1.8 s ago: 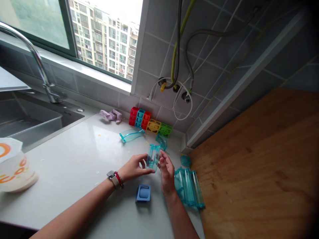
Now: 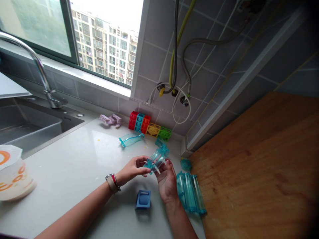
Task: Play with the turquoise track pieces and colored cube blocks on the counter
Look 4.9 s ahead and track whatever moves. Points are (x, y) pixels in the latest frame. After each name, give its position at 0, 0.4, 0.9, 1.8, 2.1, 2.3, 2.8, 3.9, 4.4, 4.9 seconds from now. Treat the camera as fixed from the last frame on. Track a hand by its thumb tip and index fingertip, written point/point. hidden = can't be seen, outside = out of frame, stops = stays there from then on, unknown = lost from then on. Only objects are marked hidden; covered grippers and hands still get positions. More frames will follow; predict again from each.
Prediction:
turquoise curved half-tube: (156, 159) (150, 156) (150, 156) (145, 158) (149, 157) (146, 157) (140, 159) (162, 184) stops
turquoise curved half-tube: (158, 161) (151, 158) (151, 158) (145, 162) (149, 160) (146, 160) (139, 161) (162, 187) stops
left hand: (151, 171)/(152, 162) (140, 152)/(147, 151) (139, 149)/(147, 155) (136, 148)/(145, 154) (138, 149)/(145, 155) (137, 148)/(143, 155) (135, 146)/(142, 152) (134, 150)/(137, 150) stops
right hand: (169, 161)/(164, 159) (169, 159)/(161, 160) (167, 160)/(161, 161) (159, 166)/(153, 162) (164, 164)/(160, 159) (162, 164)/(158, 159) (139, 158)/(143, 150) (154, 183)/(158, 167) (160, 180)/(155, 174) (173, 178)/(162, 174)

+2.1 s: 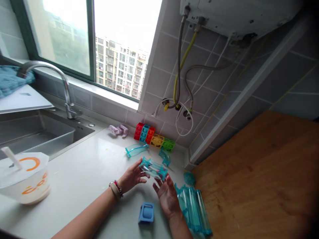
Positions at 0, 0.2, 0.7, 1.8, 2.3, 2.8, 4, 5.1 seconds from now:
turquoise curved half-tube: (154, 168) (150, 167) (145, 169) (165, 198) stops
turquoise curved half-tube: (153, 171) (150, 170) (144, 172) (166, 201) stops
blue cube block: (147, 213) (147, 213) (147, 213) (147, 213) (147, 213) (147, 213) (147, 208) (145, 199)
left hand: (143, 159)/(150, 165) (142, 158)/(148, 165) (140, 156)/(146, 163) (140, 160)/(142, 160) (140, 160)/(142, 161) (141, 160)/(143, 162) (144, 222)/(156, 198) (143, 214)/(146, 192)
right hand: (168, 175)/(164, 170) (166, 176)/(162, 170) (145, 169)/(148, 161) (158, 195)/(162, 179) (164, 193)/(158, 185) (177, 191)/(166, 186) outside outside

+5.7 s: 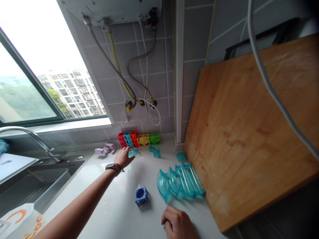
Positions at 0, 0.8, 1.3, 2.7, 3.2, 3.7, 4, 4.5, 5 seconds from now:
long wavy turquoise track: (130, 154) (127, 154) (127, 174) (128, 171) (127, 174) stops
short turquoise elbow track: (155, 151) (155, 151) (155, 151) (166, 182) (168, 185) (169, 188) (165, 167) (158, 156) (163, 162)
left hand: (136, 157)/(133, 150) (129, 157)/(126, 154) (124, 166)/(129, 168) (124, 168)/(129, 168) (122, 167)/(130, 168) (124, 167)/(130, 168) (123, 167)/(128, 171) stops

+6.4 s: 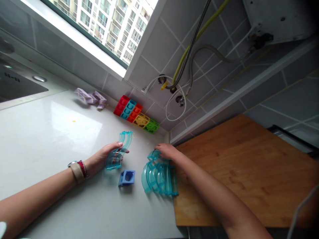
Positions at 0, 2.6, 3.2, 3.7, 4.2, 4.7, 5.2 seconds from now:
long wavy turquoise track: (119, 151) (123, 157) (142, 153) (146, 143) (150, 144) (143, 148) (142, 153)
left hand: (125, 143)/(126, 149) (130, 154)/(125, 148) (150, 149)/(144, 144) (153, 146)/(148, 140) (155, 146)/(150, 140) (145, 152)/(142, 147) (143, 156)/(143, 151)
right hand: (161, 154)/(155, 151) outside (134, 213)/(133, 209) (136, 209)/(133, 207) (131, 209)/(129, 206) (131, 210)/(129, 208) (131, 209)/(129, 209)

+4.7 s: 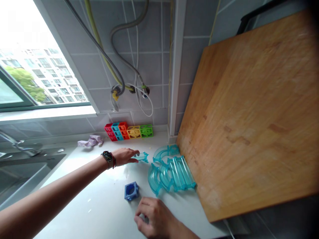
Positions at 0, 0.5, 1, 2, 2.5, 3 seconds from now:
long wavy turquoise track: (136, 158) (139, 163) (145, 162) (137, 165) stops
blue cube block: (132, 191) (132, 191) (132, 191) (131, 187) (108, 168) (140, 138)
left hand: (139, 161)/(139, 156) (141, 165)/(143, 159) (144, 164)/(146, 156) (127, 194)/(130, 179) (108, 175)/(107, 163) (139, 142)/(139, 134)
right hand: (136, 222)/(135, 221) (136, 222)/(136, 222) (136, 223)/(137, 222) (138, 221)/(139, 225) stops

